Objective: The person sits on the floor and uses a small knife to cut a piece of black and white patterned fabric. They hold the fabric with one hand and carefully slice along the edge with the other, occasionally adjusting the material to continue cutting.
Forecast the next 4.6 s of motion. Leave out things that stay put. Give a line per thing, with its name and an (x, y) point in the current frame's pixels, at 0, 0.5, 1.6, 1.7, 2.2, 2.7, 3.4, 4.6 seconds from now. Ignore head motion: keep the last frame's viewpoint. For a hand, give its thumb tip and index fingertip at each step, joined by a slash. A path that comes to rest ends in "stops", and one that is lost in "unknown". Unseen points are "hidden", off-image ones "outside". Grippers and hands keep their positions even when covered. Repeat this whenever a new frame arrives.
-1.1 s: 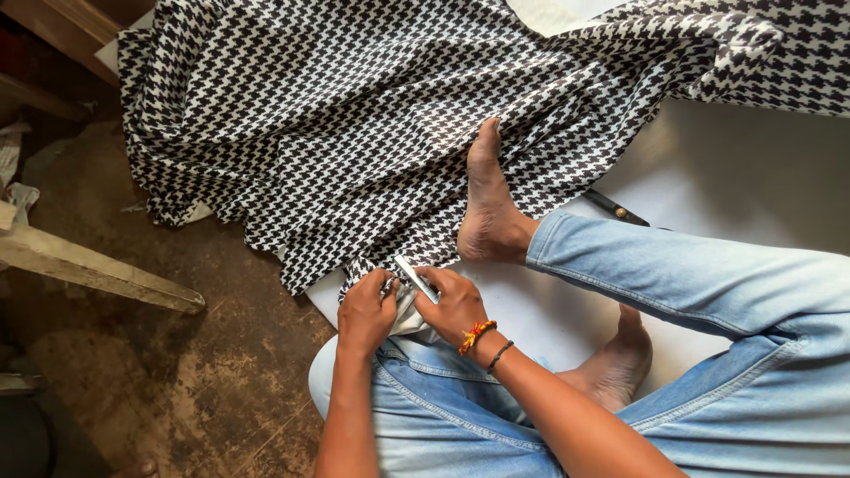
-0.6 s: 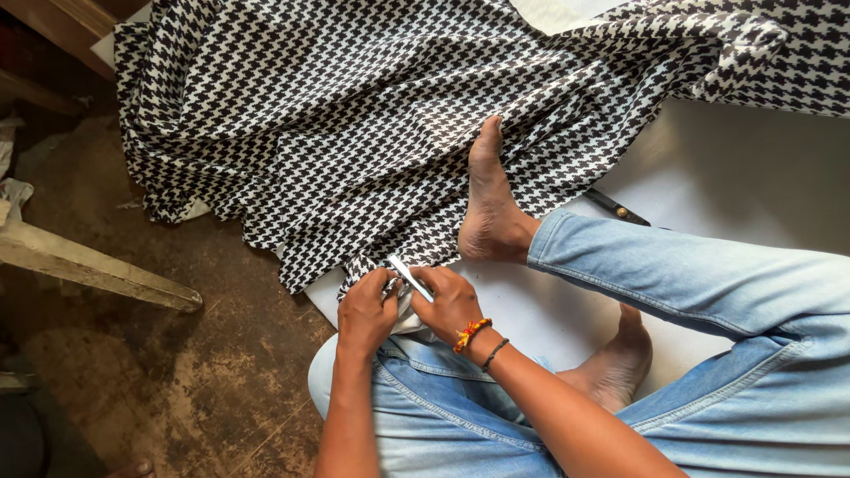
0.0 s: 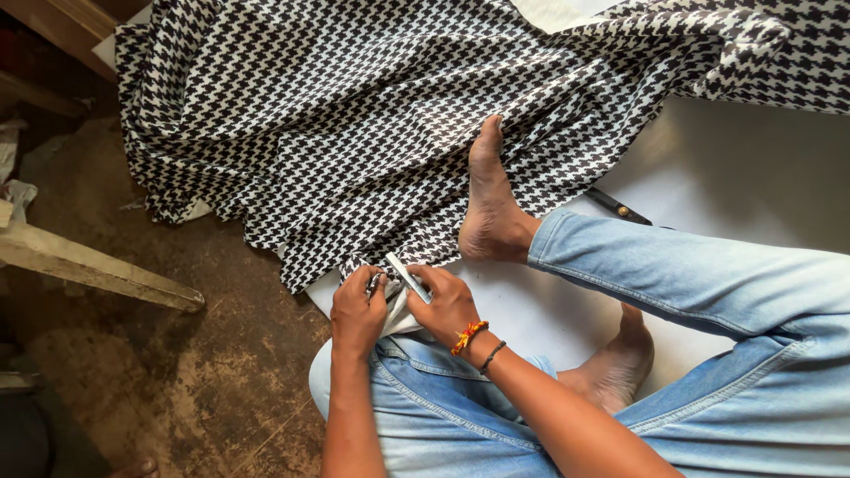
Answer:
left hand: (382, 276)/(378, 276) (365, 272)/(361, 273) (350, 271)/(350, 272) (351, 271)/(349, 273) (338, 272)/(339, 271) (388, 288)/(363, 276) (407, 280)/(386, 264) (385, 303)/(378, 302)
right hand: (411, 291)/(409, 270) (403, 282)/(402, 262) (399, 290)/(399, 268) (396, 291)/(396, 269) (383, 279)/(384, 262) (419, 268)/(423, 256) (415, 252)/(424, 242) (409, 319)/(407, 296)

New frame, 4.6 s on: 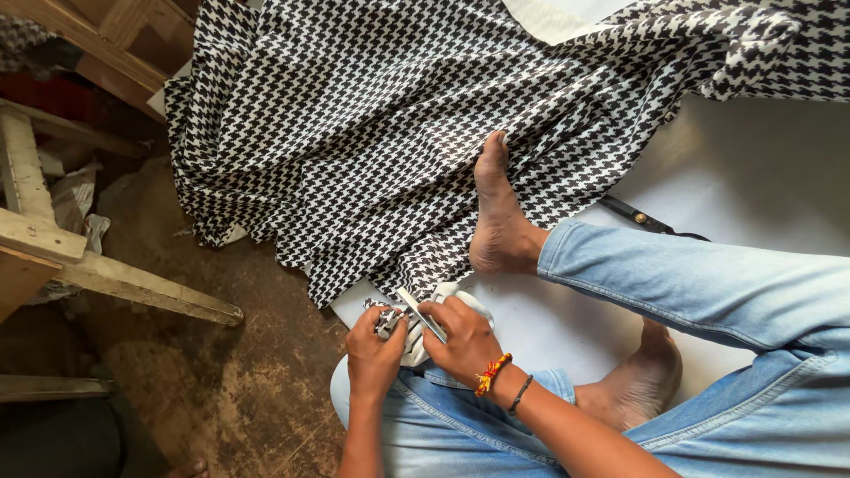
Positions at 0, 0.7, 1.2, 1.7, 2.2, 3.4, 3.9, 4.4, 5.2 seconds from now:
left hand: (403, 317)/(396, 316) (395, 316)/(390, 316) (388, 317)/(382, 315) (371, 318)/(366, 318) (379, 319)/(372, 317) (366, 324)/(359, 326) (345, 328)/(338, 333) (337, 332)/(330, 339) (378, 327)/(360, 321)
right hand: (425, 332)/(423, 310) (416, 328)/(409, 308) (412, 332)/(406, 312) (401, 317)/(397, 299) (401, 330)/(395, 310) (394, 332)/(386, 311) (387, 329)/(382, 310) (373, 336)/(368, 323) (409, 329)/(402, 308)

